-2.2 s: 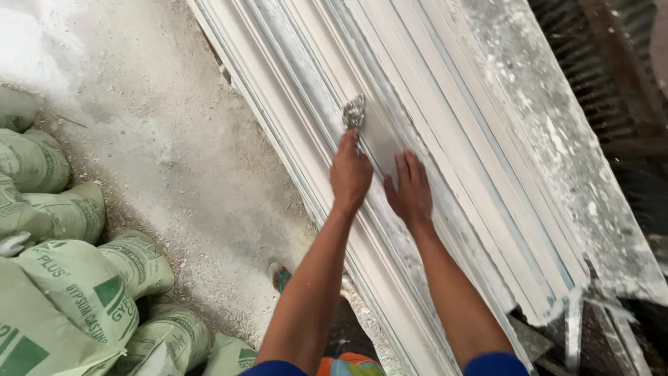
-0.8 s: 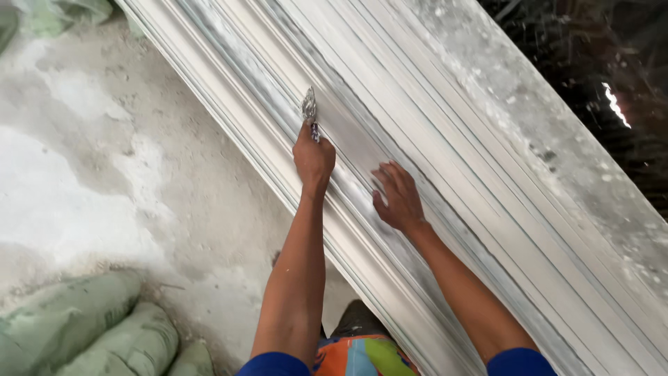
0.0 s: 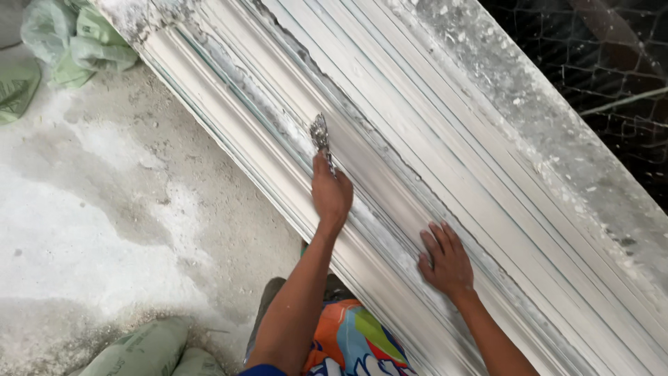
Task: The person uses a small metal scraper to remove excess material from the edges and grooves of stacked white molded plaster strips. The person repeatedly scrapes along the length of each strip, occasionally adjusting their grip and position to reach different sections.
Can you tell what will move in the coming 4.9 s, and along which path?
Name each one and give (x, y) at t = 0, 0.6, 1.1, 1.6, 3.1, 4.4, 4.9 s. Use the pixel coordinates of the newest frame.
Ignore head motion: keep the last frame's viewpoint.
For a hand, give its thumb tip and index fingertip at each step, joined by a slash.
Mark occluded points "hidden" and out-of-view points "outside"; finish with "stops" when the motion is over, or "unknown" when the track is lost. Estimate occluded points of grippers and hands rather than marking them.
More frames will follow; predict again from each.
small metal scraper: (322, 140) (289, 98) (246, 49) (226, 31) (239, 59) (359, 258) outside
left hand: (336, 170)/(323, 150) (301, 127)/(290, 109) (258, 79)/(248, 61) (241, 61)/(230, 49) (250, 85)/(244, 76) (324, 263)/(337, 260) outside
right hand: (421, 253)/(421, 231) (340, 145)/(339, 120) (338, 148)/(338, 123) (335, 147)/(336, 121) (338, 147)/(340, 121) outside outside

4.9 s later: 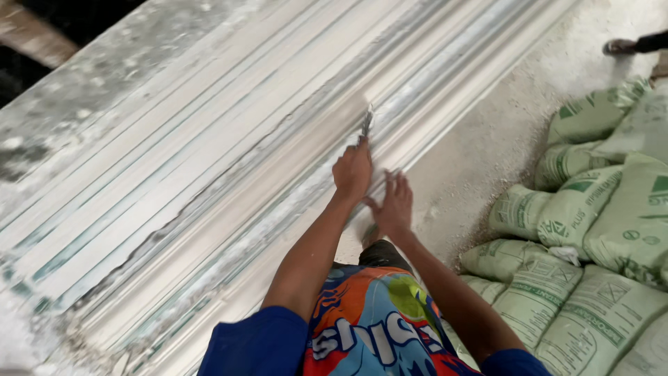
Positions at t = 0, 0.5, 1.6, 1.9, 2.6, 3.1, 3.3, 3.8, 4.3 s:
small metal scraper: (366, 123) (391, 99) (394, 78) (423, 56) (484, 20) outside (515, 1) outside outside
left hand: (365, 151)/(364, 139) (384, 123)/(384, 125) (383, 102)/(387, 95) (418, 75)/(416, 71) (483, 40)/(480, 38) (528, 9)/(529, 2) (517, 22)/(512, 21) outside outside
right hand: (360, 200)/(388, 170) (377, 215)/(383, 202) (482, 139)/(481, 133) (513, 98)/(508, 94) (572, 38)/(566, 35) (591, 4)/(584, 2) outside outside outside

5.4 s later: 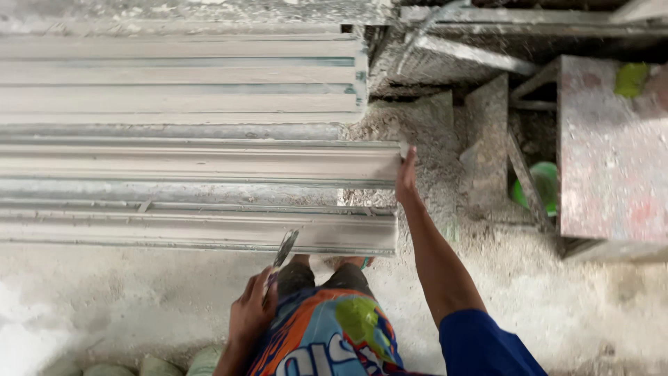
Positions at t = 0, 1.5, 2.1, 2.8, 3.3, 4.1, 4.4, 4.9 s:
small metal scraper: (283, 253) (138, 307) (68, 275) (14, 259) (77, 258) (113, 261) (136, 258) (202, 278)
left hand: (274, 287)/(271, 269) (131, 334)/(135, 322) (51, 300)/(61, 282) outside (55, 281)/(62, 274) (90, 285)/(100, 278) (115, 282)/(127, 272) (179, 304)/(194, 293)
right hand: (417, 152)/(412, 144) (243, 291)/(245, 283) (202, 276)/(218, 267) (169, 284)/(181, 276) (157, 289)/(171, 281) (168, 296)/(182, 288) (195, 295)/(206, 287) (276, 307)/(278, 297)

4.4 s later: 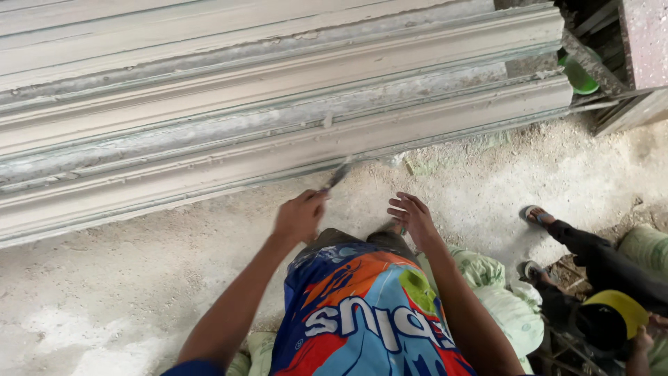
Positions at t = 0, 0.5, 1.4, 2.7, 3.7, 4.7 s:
small metal scraper: (336, 176) (413, 176) (411, 158) (517, 139) (545, 140) (579, 133)
left hand: (323, 205)/(328, 195) (402, 204)/(406, 194) (400, 185)/(405, 177) (506, 170)/(509, 161) (538, 161)/(537, 157) (561, 156)/(568, 146)
right hand: (403, 198)/(397, 194) (469, 193)/(457, 190) (501, 166)/(486, 167) (565, 141)/(537, 143) (588, 121)/(565, 115) (588, 117)/(561, 115)

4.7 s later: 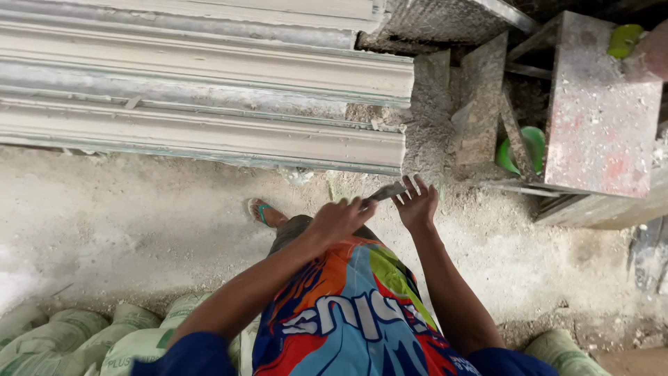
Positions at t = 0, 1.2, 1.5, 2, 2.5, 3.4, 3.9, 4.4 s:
small metal scraper: (383, 193) (202, 227) (124, 222) (41, 168) (25, 168) outside outside outside
left hand: (360, 211)/(370, 203) (211, 237)/(207, 232) (150, 234)/(127, 227) (89, 186)/(57, 174) (64, 184)/(41, 171) (27, 178)/(11, 168) (11, 180)/outside (6, 173)/outside
right hand: (431, 185)/(415, 176) (437, 154)/(433, 158) (395, 96)/(400, 77) (210, 171)/(200, 135) (207, 168)/(201, 134) (202, 169)/(204, 133) (83, 129)/(81, 130) outside

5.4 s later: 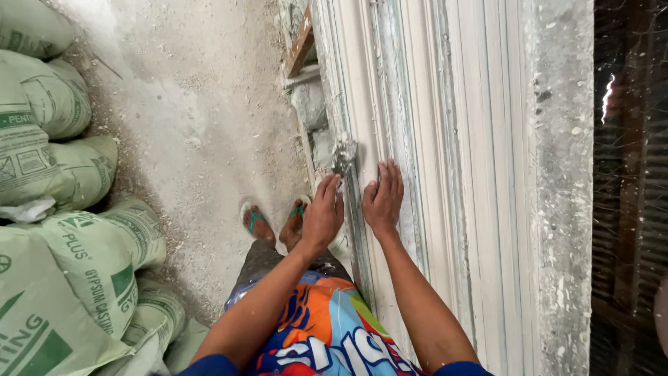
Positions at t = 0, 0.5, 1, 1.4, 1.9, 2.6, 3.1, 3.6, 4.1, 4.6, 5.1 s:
small metal scraper: (341, 162) (337, 128) (330, 67) outside outside (316, 2) outside outside outside outside outside
left hand: (338, 194)/(339, 173) (335, 160)/(336, 142) (331, 100)/(330, 82) outside (303, 2)/outside (314, 36)/(316, 9) outside outside outside outside outside
right hand: (373, 181)/(379, 162) (373, 182)/(380, 162) (374, 181)/(381, 161) (377, 181)/(383, 161) (373, 169)/(381, 148) outside (345, 5)/outside outside outside outside outside

